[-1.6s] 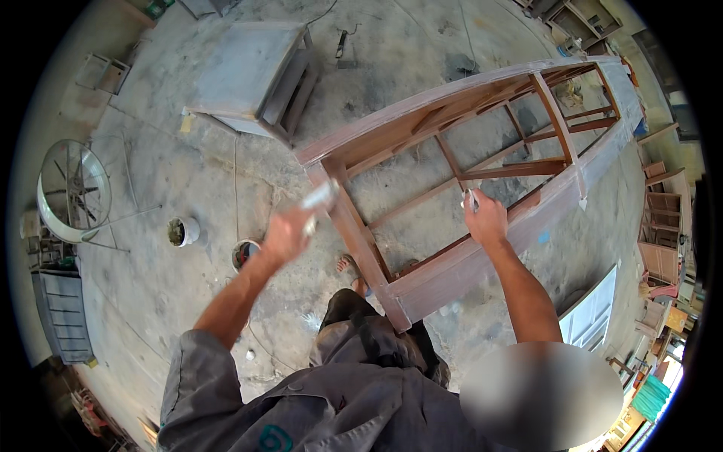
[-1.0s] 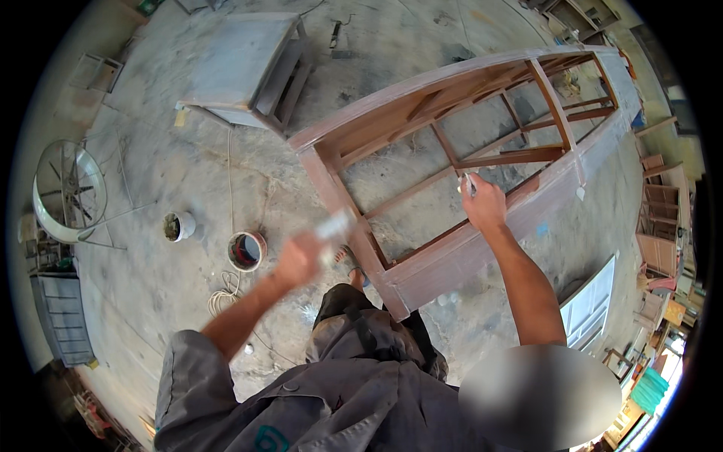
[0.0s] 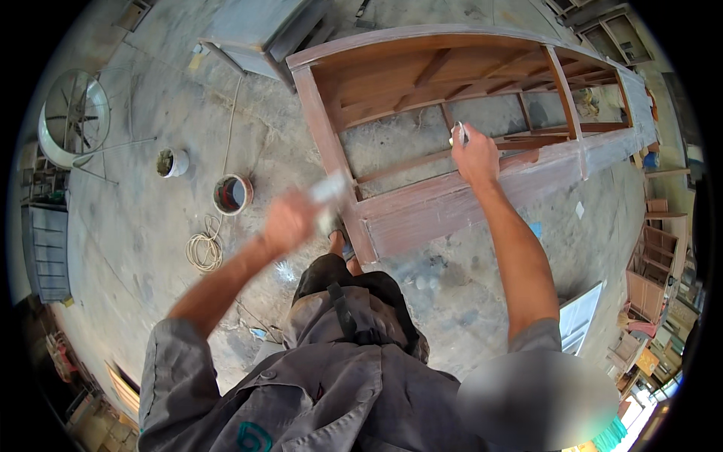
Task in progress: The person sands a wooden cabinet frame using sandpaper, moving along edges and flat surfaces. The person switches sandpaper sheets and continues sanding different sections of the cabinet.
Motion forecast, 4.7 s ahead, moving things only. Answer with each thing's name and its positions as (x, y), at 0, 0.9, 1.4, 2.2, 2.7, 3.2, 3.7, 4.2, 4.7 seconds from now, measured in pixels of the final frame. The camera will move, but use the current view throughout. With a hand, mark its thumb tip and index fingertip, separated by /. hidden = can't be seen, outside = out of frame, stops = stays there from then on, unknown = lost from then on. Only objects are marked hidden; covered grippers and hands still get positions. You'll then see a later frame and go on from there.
white sandpaper sheet: (328, 190) (362, 217) (376, 213) (362, 254) (360, 262) (347, 238) (347, 205) (327, 220) (265, 169)
small folded sandpaper piece: (461, 133) (461, 133) (460, 133) (459, 131) (457, 131) (460, 128) (464, 138) (442, 129) hidden
left hand: (311, 236)/(331, 216) (347, 250)/(368, 219) (359, 243)/(379, 214) (338, 266)/(366, 256) (340, 271)/(364, 251) (332, 269)/(356, 251) (338, 225)/(354, 195) (316, 221)/(328, 216) (230, 173)/(248, 176)
right hand: (455, 129)/(461, 134) (457, 130)/(461, 136) (455, 132)/(461, 137) (455, 129)/(460, 135) (453, 129)/(459, 131) (454, 129)/(459, 132) (458, 132)/(464, 139) (432, 129)/(435, 124) (277, 175)/(283, 173)

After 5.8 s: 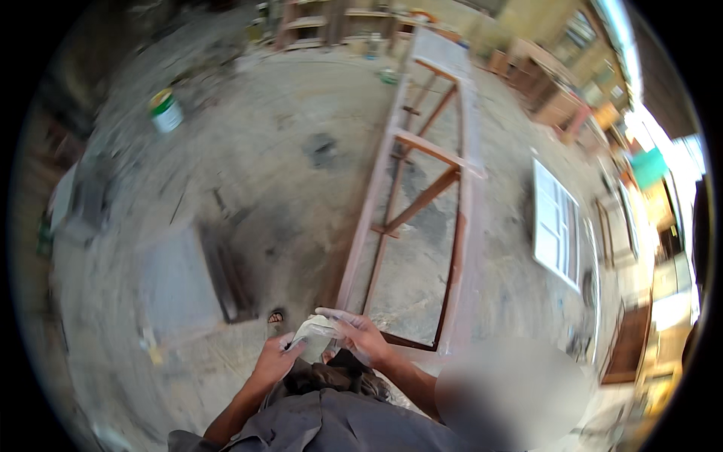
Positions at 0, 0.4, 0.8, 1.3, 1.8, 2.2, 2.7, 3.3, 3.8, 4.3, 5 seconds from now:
white sandpaper sheet: (315, 329) (307, 331) (319, 363) (326, 346) (328, 351) (329, 344) (336, 314) (365, 210) (367, 189) (373, 162) (339, 317)
small folded sandpaper piece: hidden hidden (300, 281) (251, 255) (384, 179) (380, 190) (382, 192) (402, 122) (397, 134) (398, 132) (396, 123)
left hand: (298, 344)/(301, 344) (302, 327)/(303, 335) (306, 280)/(308, 294) (257, 253)/(258, 260) (384, 185)/(390, 181) (381, 193)/(384, 189) (383, 196)/(385, 192) (402, 126)/(408, 121) (400, 134)/(402, 134) (401, 133)/(400, 132) (400, 126)/(399, 127)
right hand: (329, 326)/(315, 313) (304, 355)/(313, 325) (312, 383)/(318, 359) (308, 362)/(322, 340) (314, 365)/(330, 344) (314, 350)/(334, 330) (323, 317)/(341, 296) (351, 222)/(364, 206) (357, 193)/(371, 177) (355, 173)/(373, 161) (322, 298)/(344, 301)

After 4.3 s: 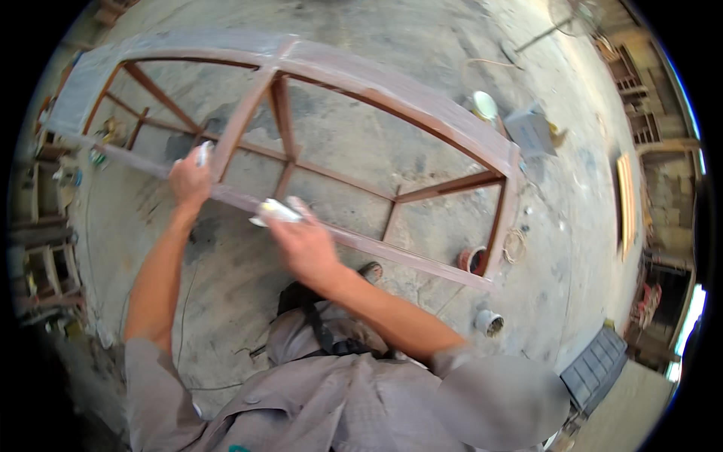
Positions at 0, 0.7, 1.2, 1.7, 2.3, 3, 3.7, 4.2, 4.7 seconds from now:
white sandpaper sheet: (276, 212) (462, 272) (457, 278) (464, 278) (386, 255) (279, 218) (483, 278) (489, 286) (375, 249)
small folded sandpaper piece: (204, 154) (185, 151) (180, 149) (188, 146) (215, 154) (224, 154) (213, 150) (205, 148) (217, 151)
left hand: (208, 150)/(203, 150) (192, 147)/(189, 147) (187, 143)/(183, 143) (195, 146)/(190, 145) (221, 154)/(214, 155) (228, 154)/(220, 158) (219, 148)/(212, 151) (214, 148)/(208, 151) (222, 151)/(215, 155)
right hand: (292, 241)/(277, 215) (440, 286)/(450, 266) (453, 293)/(464, 275) (446, 289)/(457, 270) (367, 272)/(364, 249) (287, 246)/(281, 222) (461, 284)/(469, 273) (468, 288)/(476, 279) (375, 271)/(360, 252)

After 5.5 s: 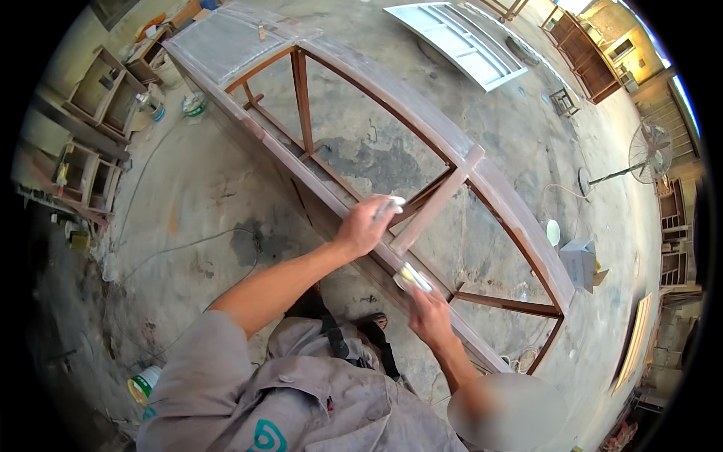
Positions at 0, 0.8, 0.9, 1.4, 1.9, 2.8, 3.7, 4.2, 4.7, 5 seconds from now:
white sandpaper sheet: (412, 279) (340, 214) (387, 256) (378, 244) (504, 362) (472, 346) (359, 238) (354, 235) (371, 252) (316, 188)
small folded sandpaper piece: (389, 206) (284, 124) (281, 126) (281, 126) (266, 120) (265, 117) (289, 125) (289, 126) (290, 128) (294, 130)
left hand: (388, 212)/(389, 204) (288, 123)/(285, 121) (288, 123)/(284, 122) (286, 123)/(281, 121) (274, 117)/(272, 117) (274, 115)/(267, 119) (294, 125)/(287, 127) stops
right hand: (416, 306)/(410, 285) (344, 247)/(336, 221) (374, 274)/(368, 249) (354, 260)/(364, 234) (493, 373)/(498, 359) (447, 349)/(459, 330) (347, 258)/(360, 234) (349, 259)/(355, 234) (346, 259)/(352, 232) (312, 215)/(313, 192)

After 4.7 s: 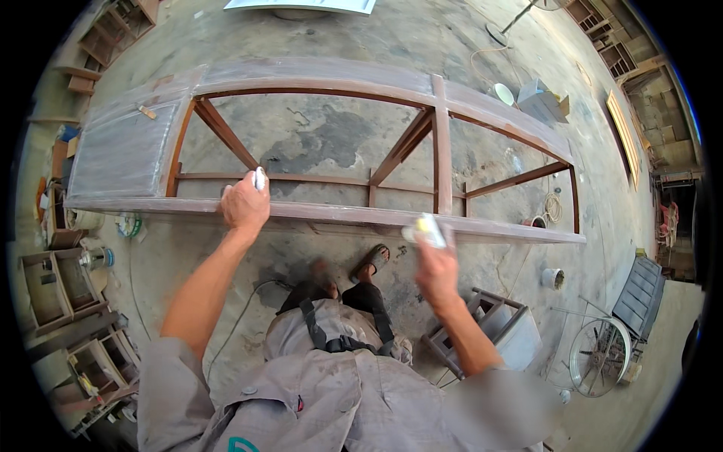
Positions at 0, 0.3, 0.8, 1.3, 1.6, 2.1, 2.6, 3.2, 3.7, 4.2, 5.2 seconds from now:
white sandpaper sheet: (427, 232) (340, 214) (377, 207) (399, 257) (385, 209) (297, 197) (325, 205) (211, 209) (250, 205) (216, 209) (410, 229)
small folded sandpaper piece: (260, 177) (266, 175) (256, 178) (400, 176) (477, 182) (496, 192) (497, 194) (498, 194) (497, 196) (501, 195) (495, 196)
left hand: (265, 174)/(257, 182) (267, 174)/(260, 184) (263, 173)/(256, 181) (393, 263)/(399, 244) (388, 233)/(393, 210) (329, 220)/(326, 207) (322, 216)/(319, 199) (243, 216)/(243, 199) (249, 216)/(242, 202) (241, 220)/(230, 200) (393, 244)/(396, 220)
right hand: (409, 251)/(401, 228) (355, 239)/(342, 220) (376, 227)/(368, 214) (411, 246)/(402, 236) (473, 189)/(472, 184) (492, 187)/(487, 190) (498, 185)/(494, 192) (498, 185)/(493, 194) (497, 185)/(492, 194) (498, 185)/(495, 194) (494, 189)/(487, 195)

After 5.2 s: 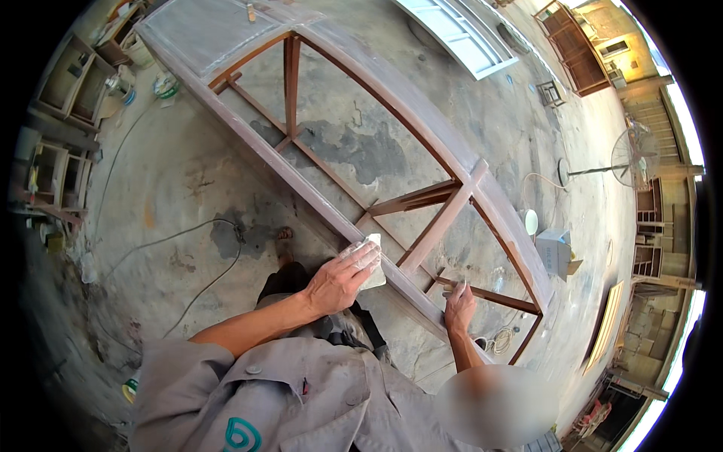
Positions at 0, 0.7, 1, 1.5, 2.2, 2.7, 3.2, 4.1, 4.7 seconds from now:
white sandpaper sheet: (368, 261) (386, 278) (332, 227) (383, 273) (220, 325) (172, 292) (140, 244) (126, 128) (165, 93)
small folded sandpaper piece: (459, 289) (456, 286) (456, 287) (455, 285) (359, 251) (207, 144) (197, 19) outside hidden
left hand: (345, 262)/(363, 245) (367, 285)/(384, 276) (332, 253)/(348, 241) (359, 277)/(375, 262) (219, 320)/(215, 322) (169, 295)/(170, 297) (135, 246)/(137, 251) (124, 127)/(121, 134) (160, 93)/(163, 94)
right hand: (462, 283)/(453, 284) (460, 281)/(451, 283) (460, 281)/(451, 283) (458, 281)/(451, 280) (368, 252)/(361, 240) (208, 152)/(201, 139) (195, 33)/(193, 24) outside outside

